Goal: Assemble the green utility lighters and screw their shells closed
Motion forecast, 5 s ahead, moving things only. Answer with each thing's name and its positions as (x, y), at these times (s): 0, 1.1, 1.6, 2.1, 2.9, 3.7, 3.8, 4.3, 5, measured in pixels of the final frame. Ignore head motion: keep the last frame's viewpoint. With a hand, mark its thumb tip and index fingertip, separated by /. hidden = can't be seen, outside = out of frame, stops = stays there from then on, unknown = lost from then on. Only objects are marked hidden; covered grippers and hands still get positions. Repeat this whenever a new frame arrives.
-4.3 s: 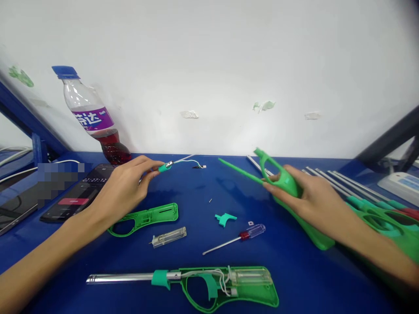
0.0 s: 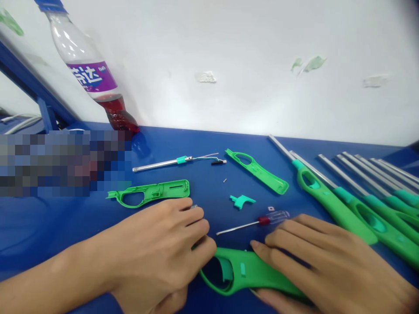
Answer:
green utility lighter: (223, 277) (223, 275) (225, 264) (226, 262) (229, 260) (231, 264) (232, 264) (231, 266) (234, 261)
green shell cover with teal switch: (252, 270) (250, 269) (254, 258) (256, 255) (258, 253) (257, 255) (258, 255) (257, 257) (259, 253)
left hand: (184, 274)/(193, 263) (181, 268)/(194, 260) (194, 257)/(195, 256) (197, 254)/(196, 255) (198, 255)/(199, 255) (216, 266)/(202, 266) (213, 265)/(203, 265) (204, 261)/(205, 267) (230, 265)/(213, 253)
right hand: (261, 276)/(252, 252) (264, 281)/(253, 254) (268, 267)/(259, 248) (271, 266)/(259, 239) (272, 266)/(259, 240) (274, 264)/(256, 244) (274, 264)/(258, 244) (272, 265)/(259, 247) (270, 261)/(254, 233)

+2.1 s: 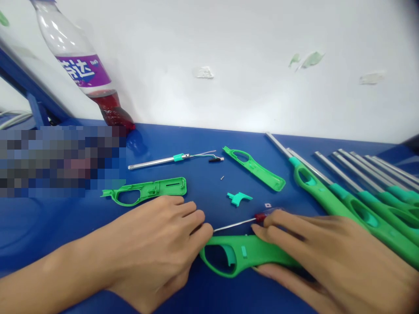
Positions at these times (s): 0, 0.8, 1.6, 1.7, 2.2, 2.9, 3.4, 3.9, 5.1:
green utility lighter: (223, 259) (225, 257) (228, 261) (228, 261) (227, 263) (230, 258) (230, 242) (234, 251) (229, 226)
green shell cover with teal switch: (252, 251) (254, 249) (254, 251) (254, 251) (253, 254) (255, 249) (255, 239) (257, 250) (254, 231)
left hand: (193, 251)/(192, 252) (195, 252)/(195, 252) (213, 263)/(198, 263) (209, 262)/(199, 263) (201, 259)/(201, 264) (226, 262)/(210, 250) (214, 232)/(209, 231) (212, 231)/(204, 252) (206, 223)/(221, 212)
right hand: (267, 262)/(255, 236) (268, 262)/(256, 237) (269, 260)/(253, 240) (270, 260)/(255, 240) (268, 261)/(255, 244) (265, 257)/(251, 229) (268, 244)/(256, 231) (269, 255)/(253, 243) (273, 231)/(264, 222)

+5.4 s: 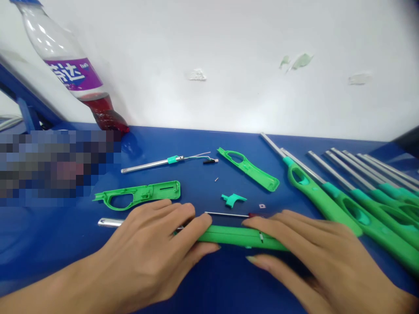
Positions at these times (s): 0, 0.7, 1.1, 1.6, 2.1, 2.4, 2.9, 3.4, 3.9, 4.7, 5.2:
green utility lighter: (221, 235) (225, 244) (225, 239) (235, 263) (235, 269) (235, 259) (237, 225) (235, 228) (235, 245) (235, 266) (238, 280)
green shell cover with teal switch: (245, 241) (247, 250) (249, 245) (263, 267) (263, 278) (260, 269) (264, 234) (262, 237) (265, 253) (263, 276) (264, 290)
left hand: (215, 241)/(211, 225) (213, 245)/(213, 230) (220, 246)/(216, 219) (211, 264)/(222, 227) (215, 272)/(220, 241) (215, 262)/(224, 231) (194, 203)/(201, 182) (190, 207)/(207, 191) (201, 226)/(205, 216) (205, 249)/(208, 241) (201, 264)/(222, 243)
right hand: (258, 252)/(249, 227) (265, 250)/(254, 241) (270, 247)/(253, 235) (258, 286)/(244, 248) (261, 311)/(231, 255) (264, 275)/(232, 239) (263, 239)/(239, 212) (261, 245)/(239, 215) (266, 258)/(241, 221) (264, 285)/(240, 237) (267, 305)/(239, 245)

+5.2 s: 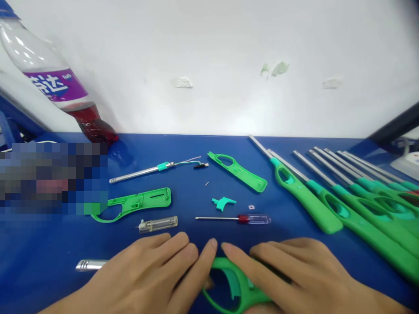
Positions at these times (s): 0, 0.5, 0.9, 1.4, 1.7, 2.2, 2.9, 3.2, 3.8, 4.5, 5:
green utility lighter: (227, 283) (222, 270) (215, 262) (208, 254) (216, 263) (218, 262) (218, 261) (219, 266) (219, 269) stops
green shell cover with teal switch: (251, 291) (248, 267) (239, 259) (243, 269) hidden hidden hidden hidden hidden hidden hidden
red and clear handled screwdriver: (238, 219) (238, 219) (238, 219) (238, 219) (238, 219) (240, 218) (249, 191) (244, 197) (244, 190) (244, 214) (265, 196)
tiny screw: (207, 183) (207, 183) (207, 183) (207, 183) (207, 183) (207, 183) (207, 183) (207, 183) (206, 186) (200, 213) (214, 202)
teal plastic trigger: (223, 203) (223, 203) (223, 203) (223, 203) (223, 203) (223, 203) (223, 203) (223, 203) (223, 203) (223, 203) (228, 192)
left hand: (191, 271)/(212, 247) (198, 274)/(212, 239) (185, 261)/(204, 238) (184, 268)/(233, 245) (196, 269)/(224, 245) (209, 264)/(218, 237) (209, 269)/(220, 239) (212, 286)/(218, 245) (216, 292)/(223, 245) (214, 285)/(219, 245) (214, 290)/(221, 247)
right hand: (252, 306)/(228, 248) (255, 281)/(239, 245) unknown

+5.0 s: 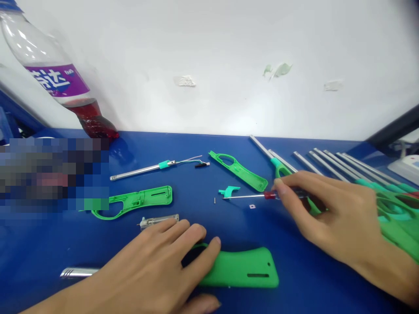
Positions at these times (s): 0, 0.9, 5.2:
green utility lighter: (219, 269) (210, 268) (188, 275)
red and clear handled screwdriver: (266, 195) (253, 210) hidden
tiny screw: (215, 201) (208, 221) hidden
left hand: (215, 289)/(221, 246) (181, 225)/(203, 221) (296, 271)/(298, 265)
right hand: (277, 183)/(274, 195) (265, 198)/(260, 205) unknown

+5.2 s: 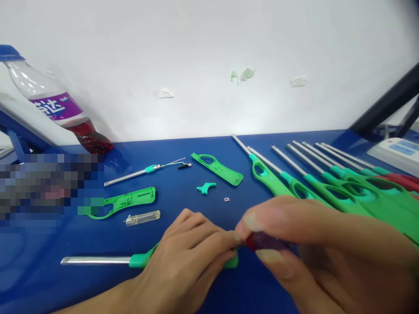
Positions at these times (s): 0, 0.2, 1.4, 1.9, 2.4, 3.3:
green utility lighter: (154, 255) (154, 253) (185, 244) (189, 247) (184, 242) (164, 244)
red and clear handled screwdriver: (254, 241) (247, 247) hidden hidden (210, 212) (226, 187)
left hand: (233, 244)/(244, 243) (231, 243)/(237, 246) (199, 249)/(213, 231) (207, 259)/(215, 236) (205, 240)/(215, 236) (206, 253)/(212, 236)
right hand: (252, 234)/(246, 230) (241, 238)/(234, 230) unknown

